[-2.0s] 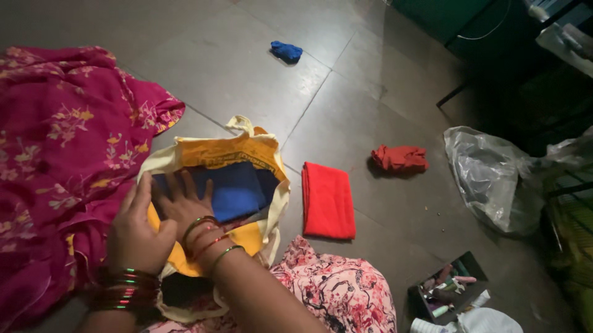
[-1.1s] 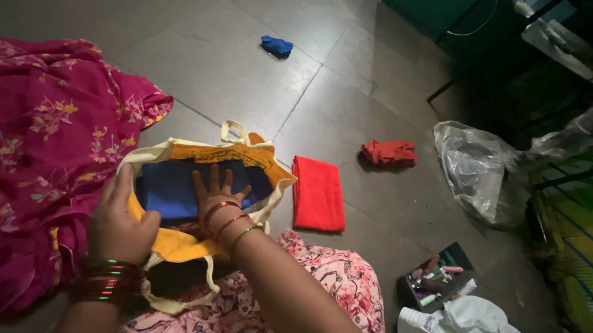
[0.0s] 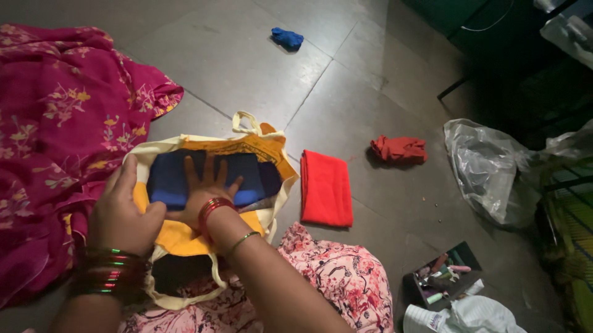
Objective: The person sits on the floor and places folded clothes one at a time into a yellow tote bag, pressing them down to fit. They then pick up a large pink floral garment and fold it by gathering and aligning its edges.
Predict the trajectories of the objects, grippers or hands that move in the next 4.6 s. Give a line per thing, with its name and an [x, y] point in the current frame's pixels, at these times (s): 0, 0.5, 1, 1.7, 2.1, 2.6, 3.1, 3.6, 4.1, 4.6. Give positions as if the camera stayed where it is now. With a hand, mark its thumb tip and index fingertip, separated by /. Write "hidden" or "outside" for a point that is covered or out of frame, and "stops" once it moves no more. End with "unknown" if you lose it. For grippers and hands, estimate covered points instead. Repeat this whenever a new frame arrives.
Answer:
folded blue cloth: [206, 179] [206, 180] [206, 183] [206, 183] [206, 183] [215, 178] [185, 176] [199, 183] [211, 180] [211, 180]
left hand: [155, 203]/[129, 153] [156, 203]/[127, 155] [155, 204]/[130, 155] [153, 206]/[138, 157] [162, 185]/[159, 159] [161, 147]/[163, 123] [150, 178]/[135, 127] [176, 185]/[152, 140] [213, 233]/[218, 221] [234, 253]/[237, 245]
right hand: [166, 216]/[188, 158] [177, 230]/[183, 162] [317, 175]/[315, 171] [310, 214]/[319, 199] [308, 208]/[315, 203] [269, 190]/[276, 189] [305, 175]/[312, 162] [241, 225]/[237, 218] [260, 174]/[254, 139] [261, 146]/[258, 112]

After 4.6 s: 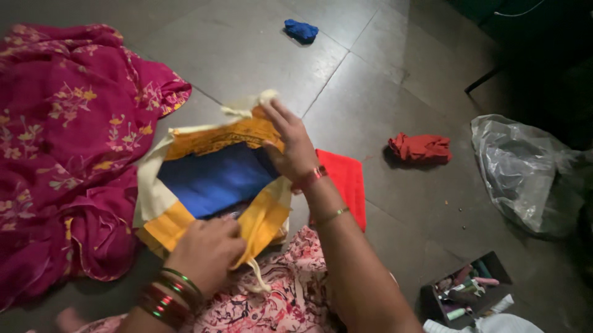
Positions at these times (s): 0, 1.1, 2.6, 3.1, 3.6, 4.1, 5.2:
yellow tote bag: [218, 185] [203, 193] [227, 193] stops
folded blue cloth: [215, 180] [204, 180] [220, 181] [227, 181] [232, 185] [231, 180] [223, 181]
folded bright red cloth: [342, 188] [342, 188] [342, 188] [342, 188] [342, 188] [342, 188] [327, 187]
left hand: [235, 259]/[238, 250] [202, 225]/[203, 215] [216, 223]/[221, 187] [214, 226]/[213, 186] [215, 232]/[216, 186] [208, 214]/[212, 177] [195, 218]/[202, 181]
right hand: [267, 144]/[264, 108] [223, 198]/[208, 170] [216, 233]/[217, 179] [220, 237]/[228, 175] [241, 228]/[231, 177] [243, 215]/[236, 179] [328, 199]/[336, 200]

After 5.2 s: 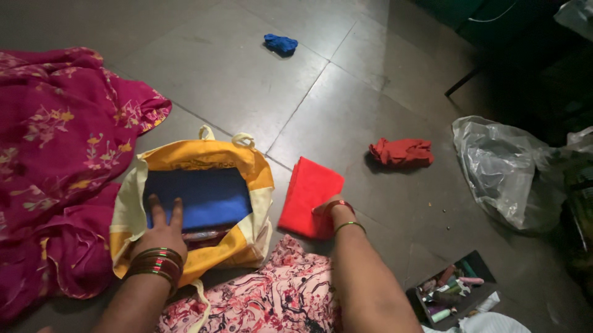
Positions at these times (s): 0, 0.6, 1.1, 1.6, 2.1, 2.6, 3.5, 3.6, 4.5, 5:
folded bright red cloth: [310, 197] [306, 174] [232, 181] [208, 196] [207, 194] [193, 195] [185, 199] [180, 202] [165, 184] [165, 184]
left hand: [171, 235]/[177, 199] [193, 232]/[181, 196] [196, 170]/[217, 165] [171, 193]/[167, 172] [177, 197]/[165, 159] [197, 226]/[187, 191] [192, 229]/[193, 202] [195, 241]/[195, 213] outside outside
right hand: [311, 209]/[320, 209] [325, 157]/[313, 156] [244, 182]/[237, 163] [262, 174]/[244, 174] [251, 189]/[263, 170] [199, 241]/[193, 190] [201, 244]/[196, 186] [201, 242]/[198, 186] [194, 248]/[199, 186] [208, 243]/[211, 179]

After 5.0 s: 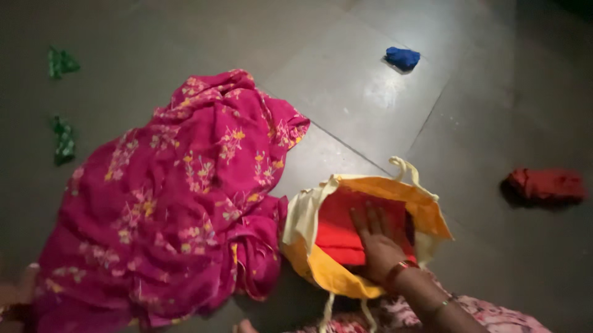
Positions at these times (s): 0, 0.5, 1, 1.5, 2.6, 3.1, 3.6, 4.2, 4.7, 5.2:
yellow tote bag: [363, 235] [363, 235] [363, 235] [363, 235] [365, 242] [379, 241] [386, 252] [380, 263] stops
teal cloth in plastic wrap: hidden hidden [248, 185] [486, 267] [430, 259] [405, 251] [399, 259] [380, 248] stops
left hand: [92, 261]/[76, 258] [89, 256]/[80, 251] [161, 218]/[165, 197] [346, 239]/[340, 205] [303, 233]/[292, 216] [305, 253]/[307, 214] [304, 248]/[313, 220] [151, 229]/[132, 199] [78, 294]/[55, 293] [85, 279]/[70, 278]
right hand: [349, 273]/[354, 209] [352, 281]/[359, 216] [354, 269]/[357, 210] [418, 228]/[411, 209] [321, 253]/[319, 204] [314, 257]/[318, 209] [311, 261]/[315, 207] [316, 249]/[313, 213] [364, 262]/[362, 219] [367, 263]/[370, 222]

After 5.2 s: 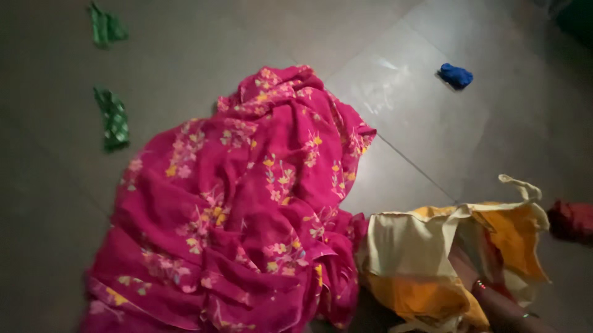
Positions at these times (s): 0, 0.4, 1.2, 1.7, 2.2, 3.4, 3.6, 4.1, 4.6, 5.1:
yellow tote bag: [454, 264] [454, 264] [454, 264] [454, 264] [454, 264] [438, 266] [423, 266] [422, 270] [390, 262] [465, 266]
folded bright red cloth: [496, 273] [496, 273] [496, 273] [496, 273] [496, 273] [496, 273] [496, 273] [496, 273] [441, 291] hidden
teal cloth in plastic wrap: [458, 260] [458, 260] [458, 260] [458, 260] [458, 260] [458, 260] [458, 260] [458, 260] [434, 277] hidden
folded orange cloth: hidden hidden [440, 222] [445, 238] [443, 260] [395, 234] [380, 235] [400, 234] [397, 239] [467, 233]
left hand: [102, 285]/[86, 283] [112, 284]/[100, 283] [478, 272]/[482, 253] [419, 267]/[412, 251] [377, 238]/[376, 226] [366, 235]/[363, 229] [353, 245]/[350, 232] [355, 255]/[364, 211] [347, 259]/[337, 237] [460, 254]/[467, 221]
right hand: [406, 276]/[408, 236] [370, 261]/[369, 227] [472, 244]/[435, 230] [490, 259]/[475, 224] [509, 265]/[494, 234] [385, 264]/[376, 243] [385, 252]/[383, 247] [374, 285]/[373, 236] [445, 251]/[453, 235] [554, 256]/[541, 244]

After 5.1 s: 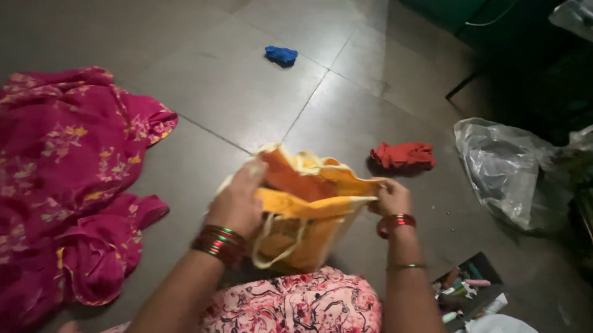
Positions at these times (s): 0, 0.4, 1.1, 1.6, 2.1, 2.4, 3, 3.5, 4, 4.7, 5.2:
yellow tote bag: [296, 211] [400, 202] [427, 217] [417, 215] stops
folded orange cloth: [296, 180] [390, 154] [434, 177] [420, 176] stops
large pink floral garment: [69, 190] [69, 190] [13, 197] outside outside outside [40, 200] [38, 198] [31, 202] [28, 199] [24, 200]
left hand: [258, 198]/[261, 165] [242, 235]/[255, 206] [35, 257]/[31, 238] [17, 251]/[17, 226] [28, 245]/[26, 225] [90, 251]/[102, 227] [181, 253]/[182, 234] [154, 225]/[153, 219] [166, 243]/[161, 214] [177, 223]/[175, 215] [174, 226]/[177, 214]
right hand: [383, 188]/[374, 180] [492, 209]/[493, 200] [450, 246]/[496, 250] [157, 202]/[149, 192] [123, 235]/[116, 228] [167, 223]/[159, 219] [249, 199]/[244, 194] [244, 189]/[240, 189] [222, 207]/[217, 203] [199, 215]/[196, 209] [194, 214]/[192, 208]

